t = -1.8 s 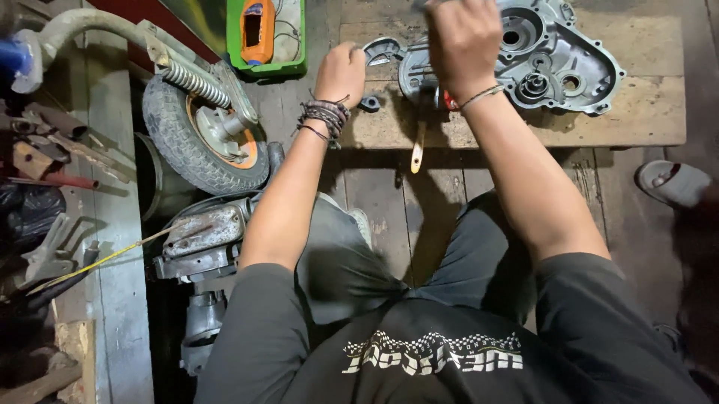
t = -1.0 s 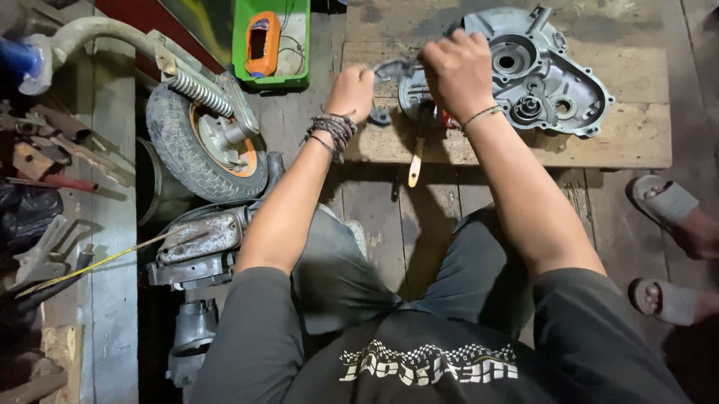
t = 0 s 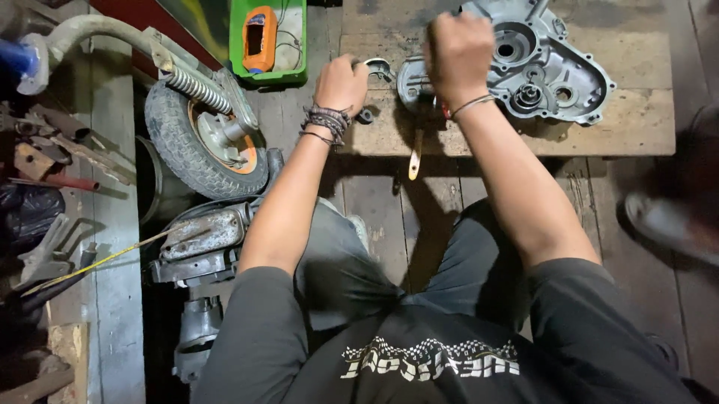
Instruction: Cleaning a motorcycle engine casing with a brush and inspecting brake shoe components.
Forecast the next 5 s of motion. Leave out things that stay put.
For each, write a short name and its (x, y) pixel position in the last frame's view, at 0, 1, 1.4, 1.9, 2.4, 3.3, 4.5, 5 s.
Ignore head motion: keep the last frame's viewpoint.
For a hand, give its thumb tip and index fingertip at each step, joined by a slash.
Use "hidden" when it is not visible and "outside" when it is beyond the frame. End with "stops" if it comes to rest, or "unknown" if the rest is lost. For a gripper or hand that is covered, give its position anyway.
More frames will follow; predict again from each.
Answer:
curved metal brake shoe: (373, 67) (384, 66) (390, 60) (386, 51) (385, 58) (377, 73) (389, 79) (389, 70)
small dark cleaning brush: (420, 47) (427, 38) (443, 37) (441, 34) (443, 37) (482, 15) (433, 56) (430, 58)
left hand: (358, 65)/(358, 63) (372, 67)/(369, 72) (379, 58)/(379, 66) (372, 55)/(370, 43) (375, 61)/(379, 54) (363, 65)/(366, 83) (378, 69)/(376, 86) (377, 62)/(376, 76)
right hand: (434, 32)/(438, 34) (433, 40)/(437, 39) (436, 43)/(441, 36) (443, 32)/(450, 29) (444, 34)/(453, 34) (471, 21)/(473, 11) (430, 70)/(435, 62) (432, 55)/(438, 53)

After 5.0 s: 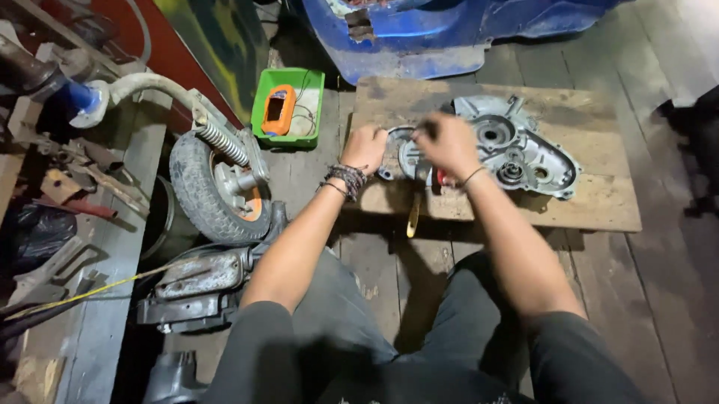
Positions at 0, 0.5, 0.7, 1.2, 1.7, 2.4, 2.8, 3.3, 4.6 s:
curved metal brake shoe: (390, 136) (384, 138) (380, 137) (377, 124) (373, 120) (374, 120) (373, 120) (368, 113) (372, 125)
small dark cleaning brush: (425, 129) (443, 122) (438, 121) (418, 109) (424, 105) (435, 101) (445, 98) (428, 105) (443, 89)
left hand: (380, 129)/(378, 140) (374, 131)/(370, 139) (370, 136)/(368, 141) (365, 125)/(356, 112) (362, 123)/(364, 117) (364, 126)/(363, 110) (361, 126)/(365, 114) (361, 120)/(366, 104) (366, 122)/(361, 118)
right hand: (427, 127)/(431, 126) (441, 130)/(444, 127) (440, 126)/(439, 118) (415, 115)/(419, 113) (420, 109)/(422, 111) (431, 106)/(436, 104) (441, 102)/(445, 99) (428, 110)/(426, 104) (438, 95)/(436, 90)

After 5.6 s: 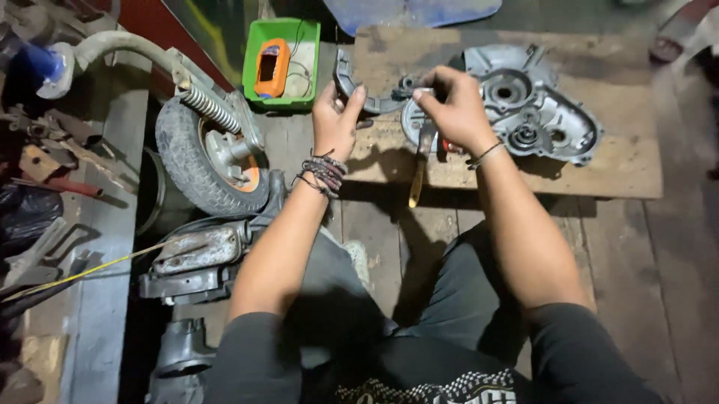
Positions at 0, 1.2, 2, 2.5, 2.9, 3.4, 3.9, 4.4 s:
curved metal brake shoe: (371, 104) (376, 96) (390, 88) (376, 102) (375, 97) (385, 94) (369, 97) (373, 94)
small dark cleaning brush: (421, 91) (430, 70) (425, 80) (429, 80) (420, 74) (426, 82) (409, 81) (422, 79)
left hand: (359, 91)/(358, 91) (367, 95)/(360, 83) (373, 121)/(381, 95) (372, 101)/(363, 90) (371, 98)/(363, 86) (386, 107)/(379, 89) (370, 101)/(356, 90) (375, 101)/(366, 91)
right hand: (423, 90)/(424, 88) (434, 76)/(445, 77) (431, 82)/(431, 82) (425, 85)/(428, 78) (427, 76)/(438, 85) (428, 79)/(431, 92) (413, 83)/(425, 85) (423, 89)/(432, 86)

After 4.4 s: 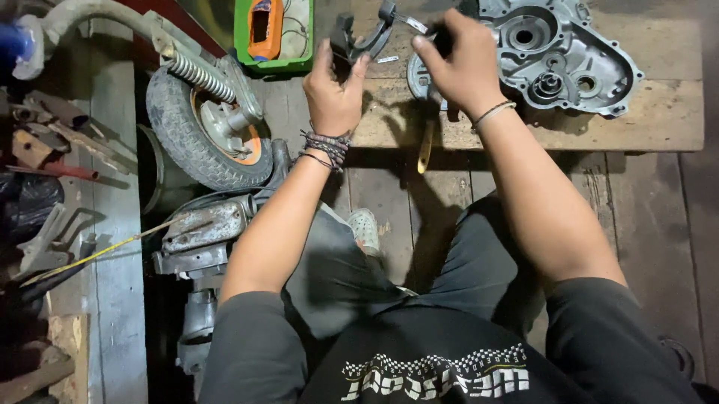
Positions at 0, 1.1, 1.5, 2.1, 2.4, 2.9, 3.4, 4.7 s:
curved metal brake shoe: (362, 48) (369, 49) (369, 35) (365, 54) (371, 50) (366, 56) (362, 52) (310, 53)
small dark cleaning brush: (419, 27) (420, 22) outside (415, 33) (418, 29) (409, 28) (408, 29) (415, 42)
left hand: (365, 57)/(353, 45) (374, 52)/(357, 36) (369, 37)/(350, 21) (359, 50)/(350, 37) (368, 58)/(356, 33) (367, 61)/(355, 40) (367, 60)/(358, 53) (324, 54)/(286, 27)
right hand: (420, 40)/(431, 35) (421, 20)/(431, 20) (435, 1)/(438, 7) (431, 30)/(435, 31) (420, 29)/(419, 50) (415, 31)/(420, 32) (410, 36)/(426, 34) (409, 49)/(416, 48)

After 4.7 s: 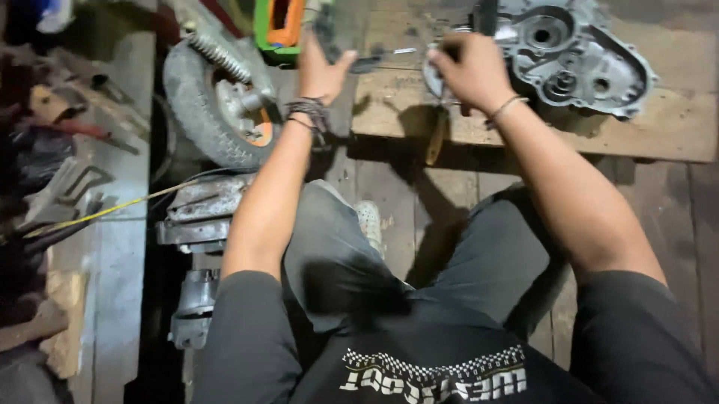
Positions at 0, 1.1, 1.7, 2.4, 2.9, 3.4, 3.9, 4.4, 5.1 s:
curved metal brake shoe: (337, 53) (407, 79) (399, 69) (399, 64) (404, 62) (415, 52) (406, 58) (409, 45) (376, 52)
small dark cleaning brush: (443, 49) (466, 46) (431, 64) (438, 51) (463, 29) (458, 44) (478, 25) (452, 32) (451, 9)
left hand: (351, 55)/(317, 26) (410, 85)/(409, 62) (407, 79)/(403, 54) (410, 70)/(398, 43) (415, 66)/(408, 38) (425, 66)/(421, 32) (417, 67)/(408, 33) (414, 56)/(405, 28) (387, 60)/(377, 31)
right hand: (436, 55)/(442, 55) (463, 54)/(465, 44) (439, 60)/(440, 51) (447, 50)/(444, 40) (458, 34)/(462, 32) (454, 47)/(458, 42) (471, 31)/(472, 28) (455, 40)/(463, 38) (451, 20)/(454, 12)

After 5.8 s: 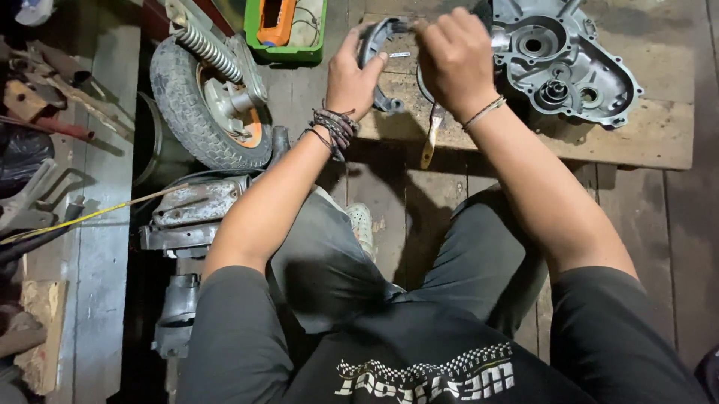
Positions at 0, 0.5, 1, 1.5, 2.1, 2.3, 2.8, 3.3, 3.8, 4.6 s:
curved metal brake shoe: (370, 52) (376, 54) (376, 52) (368, 49) (381, 47) (375, 48) (383, 52) (369, 42) (357, 62) (379, 65)
small dark cleaning brush: (416, 28) (437, 31) (459, 24) (473, 6) (436, 33) (456, 17) (424, 43) (436, 55) (441, 78) hidden
left hand: (379, 56)/(374, 23) (386, 59)/(384, 24) (385, 58)/(383, 25) (380, 58)/(378, 22) (362, 63)/(383, 25) (360, 62)/(376, 28) (365, 66)/(384, 32) (358, 58)/(368, 23) (361, 42)/(360, 23) (385, 48)/(381, 44)
right hand: (417, 26)/(420, 33) (440, 32)/(439, 22) (456, 28)/(458, 26) (474, 16)/(475, 10) (442, 36)/(440, 29) (455, 28)/(453, 23) (433, 52)/(430, 36) (434, 59)/(433, 48) (438, 83)/(442, 76) (468, 64)/(476, 64)

